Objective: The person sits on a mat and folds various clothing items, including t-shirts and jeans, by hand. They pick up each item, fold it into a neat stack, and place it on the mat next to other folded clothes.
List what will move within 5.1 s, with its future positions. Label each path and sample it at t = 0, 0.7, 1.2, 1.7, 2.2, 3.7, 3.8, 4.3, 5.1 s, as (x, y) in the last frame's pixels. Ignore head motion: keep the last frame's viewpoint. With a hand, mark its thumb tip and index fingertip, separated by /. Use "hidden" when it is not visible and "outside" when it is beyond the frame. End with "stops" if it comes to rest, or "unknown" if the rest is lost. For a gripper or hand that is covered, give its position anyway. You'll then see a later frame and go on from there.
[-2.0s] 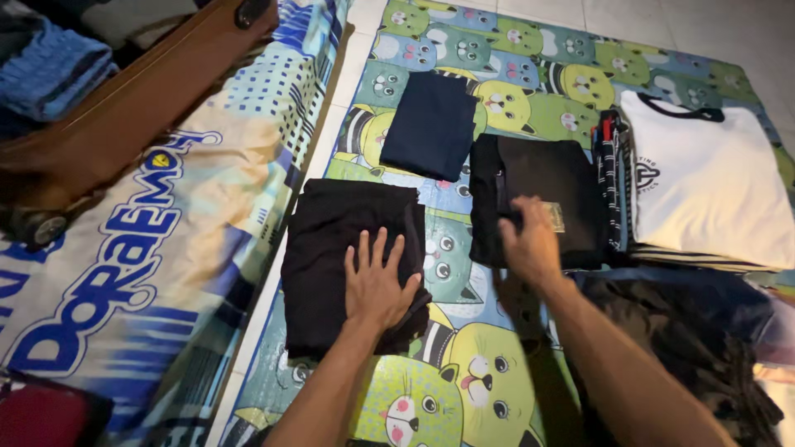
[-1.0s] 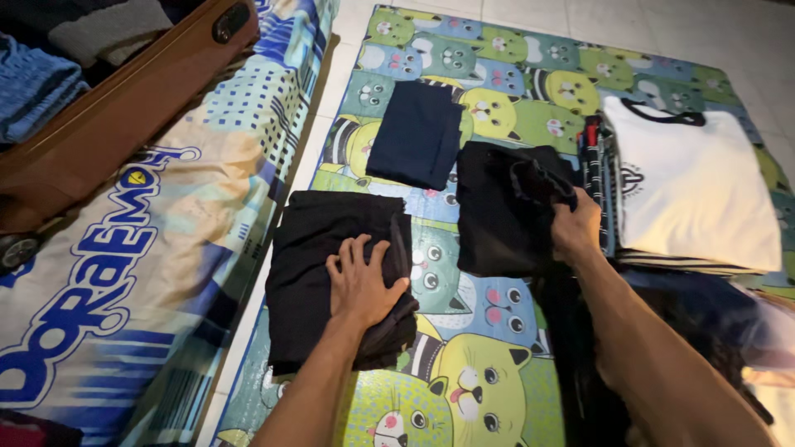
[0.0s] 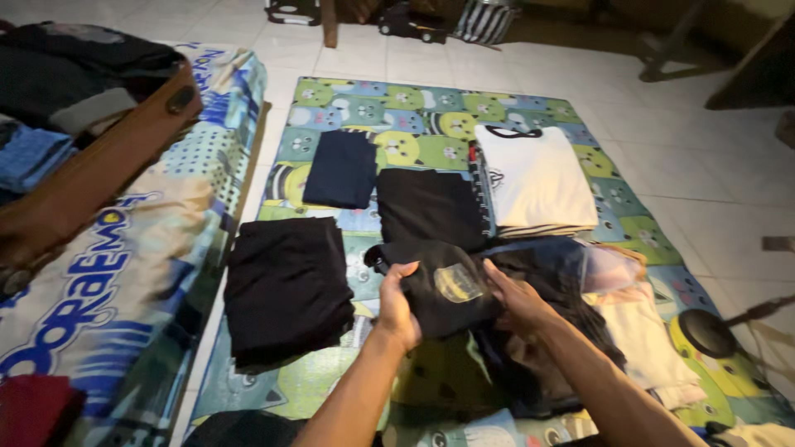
black folded garment with patch: (441, 286) (530, 303) (541, 305) (528, 293) (526, 307) stops
black folded trousers: (429, 207) (429, 207) (429, 207) (429, 207) (429, 207) (431, 204) (431, 202) (470, 160) (561, 258)
left hand: (411, 263)/(442, 262) (504, 319)/(503, 319) (505, 310)/(473, 280) (529, 347)/(516, 304) (505, 313)/(503, 300) (402, 201)/(406, 204) (407, 192)/(414, 194) (460, 136)/(468, 139) (529, 242)/(559, 238)
right hand: (489, 265)/(478, 285) (592, 326)/(594, 314) (605, 321)/(615, 307) (539, 322)/(543, 288) (515, 309)/(523, 275) (524, 285)/(533, 264) (524, 284)/(532, 264) (559, 257)/(548, 256) (609, 285)/(605, 279)

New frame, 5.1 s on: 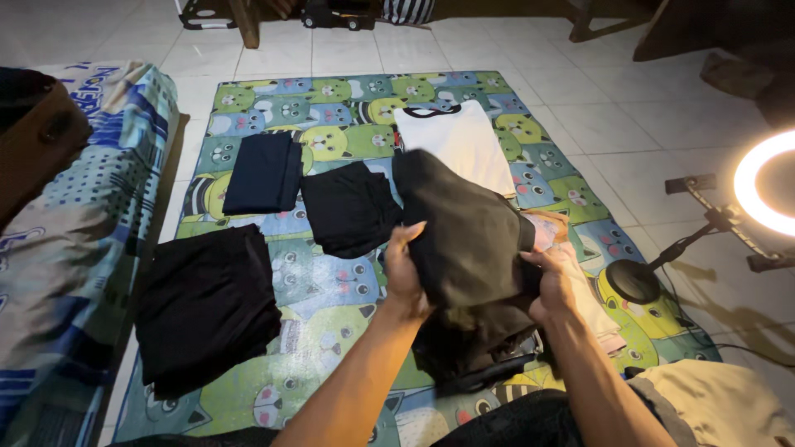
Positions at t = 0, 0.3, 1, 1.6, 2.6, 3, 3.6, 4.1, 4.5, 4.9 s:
black folded trousers: (462, 236) (462, 281) (465, 295) stops
small black folded shorts: (348, 205) (348, 205) (348, 205) (348, 205) (348, 205) (348, 205) (348, 201) (320, 244) (308, 298) (319, 333)
left hand: (417, 227)/(448, 218) (433, 295)/(440, 300) (433, 305)/(396, 278) (474, 338)/(465, 285) (419, 275)/(421, 278) (334, 234)/(331, 251) (338, 225)/(333, 239) (299, 277)/(300, 287) (286, 339)/(280, 345) (313, 378)/(296, 367)
right hand: (526, 253)/(524, 247) (526, 276)/(526, 262) (537, 279)/(547, 267) (469, 284)/(484, 248) (467, 281)/(480, 239) (441, 280)/(444, 252) (441, 280)/(444, 253) (443, 281)/(446, 255) (448, 284)/(448, 261) (366, 328)/(362, 311)

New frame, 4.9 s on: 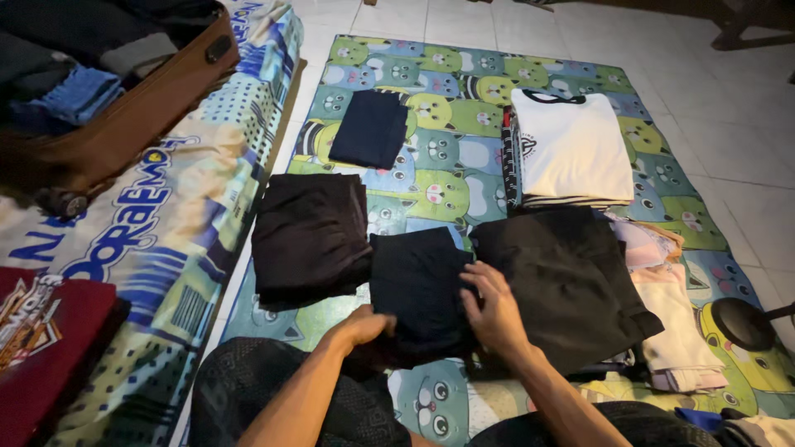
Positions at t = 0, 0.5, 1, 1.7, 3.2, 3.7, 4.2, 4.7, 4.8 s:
small black folded shorts: (420, 286) (421, 282) (398, 262) (299, 227) (311, 230) stops
shiny black folded shorts: hidden hidden (357, 295) (357, 295) (648, 233) (582, 283) (632, 242) (585, 285) (582, 285)
left hand: (393, 325)/(377, 312) (397, 293)/(381, 300) (369, 258)/(390, 256) (290, 251)/(254, 242) (561, 185)/(582, 203) (534, 299)/(531, 306) (559, 221)/(557, 212) (536, 325)/(524, 319) (539, 326)/(530, 327)
right hand: (465, 292)/(464, 276) (433, 313)/(443, 290) (436, 276)/(426, 280) (364, 291)/(380, 275) (687, 265)/(603, 249) (612, 295)/(604, 302) (640, 243)/(643, 221) (622, 311)/(619, 295) (623, 307)/(622, 291)

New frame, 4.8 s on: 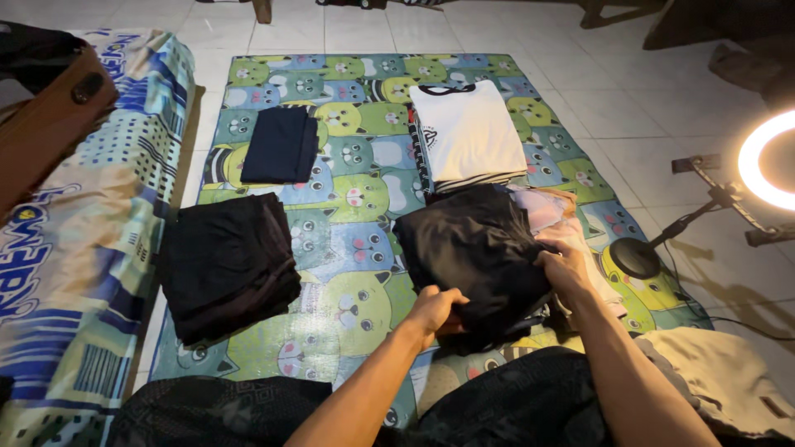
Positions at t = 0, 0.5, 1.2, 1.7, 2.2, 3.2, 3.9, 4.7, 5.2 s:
shiny black folded shorts: (472, 252) (469, 261) (468, 249) (465, 254) (366, 265) (357, 258) (366, 187) (366, 128) (373, 131)
stack of dark folded clothes and jeans: (479, 313) (479, 313) (472, 287) (470, 286) (371, 296) (364, 284) (369, 206) (370, 145) (375, 149)
left hand: (464, 299)/(459, 302) (441, 276)/(415, 261) (442, 263)/(430, 283) (439, 267)/(427, 282) (329, 274)/(328, 288) (325, 266)/(307, 283) (347, 263)/(324, 247) (354, 232)/(325, 207) (275, 232)/(247, 209)
right hand: (540, 262)/(538, 248) (509, 258)/(525, 231) (499, 261)/(508, 228) (492, 266)/(507, 229) (397, 302)/(417, 240) (354, 355)/(339, 287) (366, 256)/(349, 203) (357, 193)/(352, 141) (358, 196)/(374, 176)

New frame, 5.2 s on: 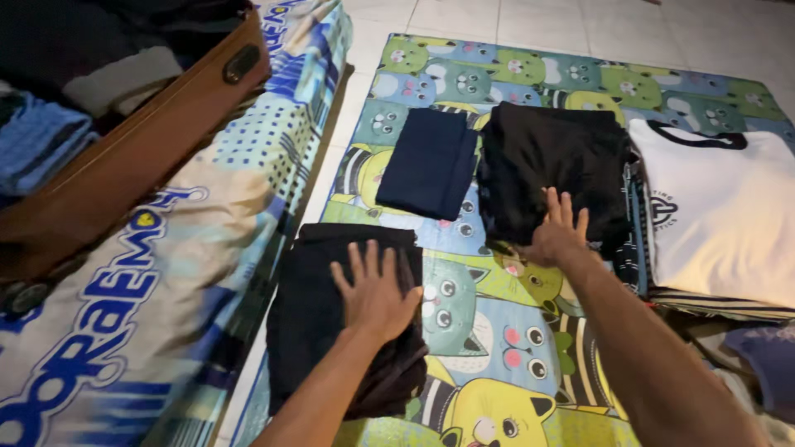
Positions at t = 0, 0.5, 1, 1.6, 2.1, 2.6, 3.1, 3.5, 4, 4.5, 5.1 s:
stack of dark folded clothes and jeans: (554, 199) (549, 221) stops
navy folded garment: (429, 163) (429, 163) (432, 160) (416, 265) (436, 329) (385, 314) outside outside outside outside outside
left hand: (418, 294)/(389, 251) (407, 297)/(381, 247) (407, 293)/(381, 243) (415, 307)/(409, 306) (326, 314)/(410, 286) (261, 361)/(339, 320) outside outside outside outside outside/(169, 445)
right hand: (518, 257)/(543, 234) (447, 225)/(456, 179) (434, 207)/(434, 199) (434, 322)/(431, 304) (488, 347)/(471, 328) (468, 306)/(458, 282) outside outside outside outside outside

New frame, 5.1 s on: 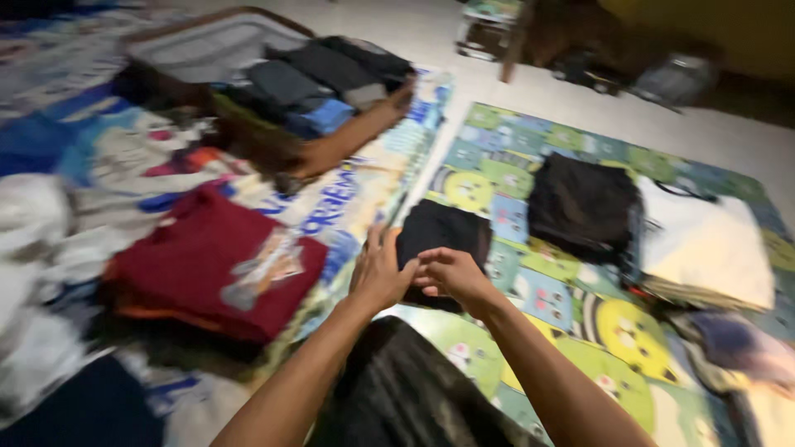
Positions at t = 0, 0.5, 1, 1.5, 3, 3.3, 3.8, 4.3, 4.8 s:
small black folded shorts: (441, 238) (433, 238) (448, 205) (470, 167) stops
stack of brown-black folded shorts: (457, 255) (445, 254) (458, 217) (478, 175) (473, 180) stops
pile of pastel bras: (739, 348) (739, 348) (739, 348) (739, 348) (739, 348) (739, 348) (739, 348) (761, 333) outside
left hand: (416, 263)/(395, 226) (418, 300)/(399, 266) (430, 267)/(416, 235) (443, 247)/(425, 222) (541, 349)/(522, 316) (549, 358)/(533, 329) (580, 365)/(568, 315) (594, 363)/(579, 301) (595, 360)/(584, 298)
right hand: (424, 263)/(420, 259) (448, 310)/(446, 267) (447, 260)/(441, 239) (471, 211)/(467, 193) (672, 402)/(682, 395) (668, 377)/(666, 380) (662, 345)/(666, 322) (694, 345)/(688, 330) (703, 293)/(722, 310)

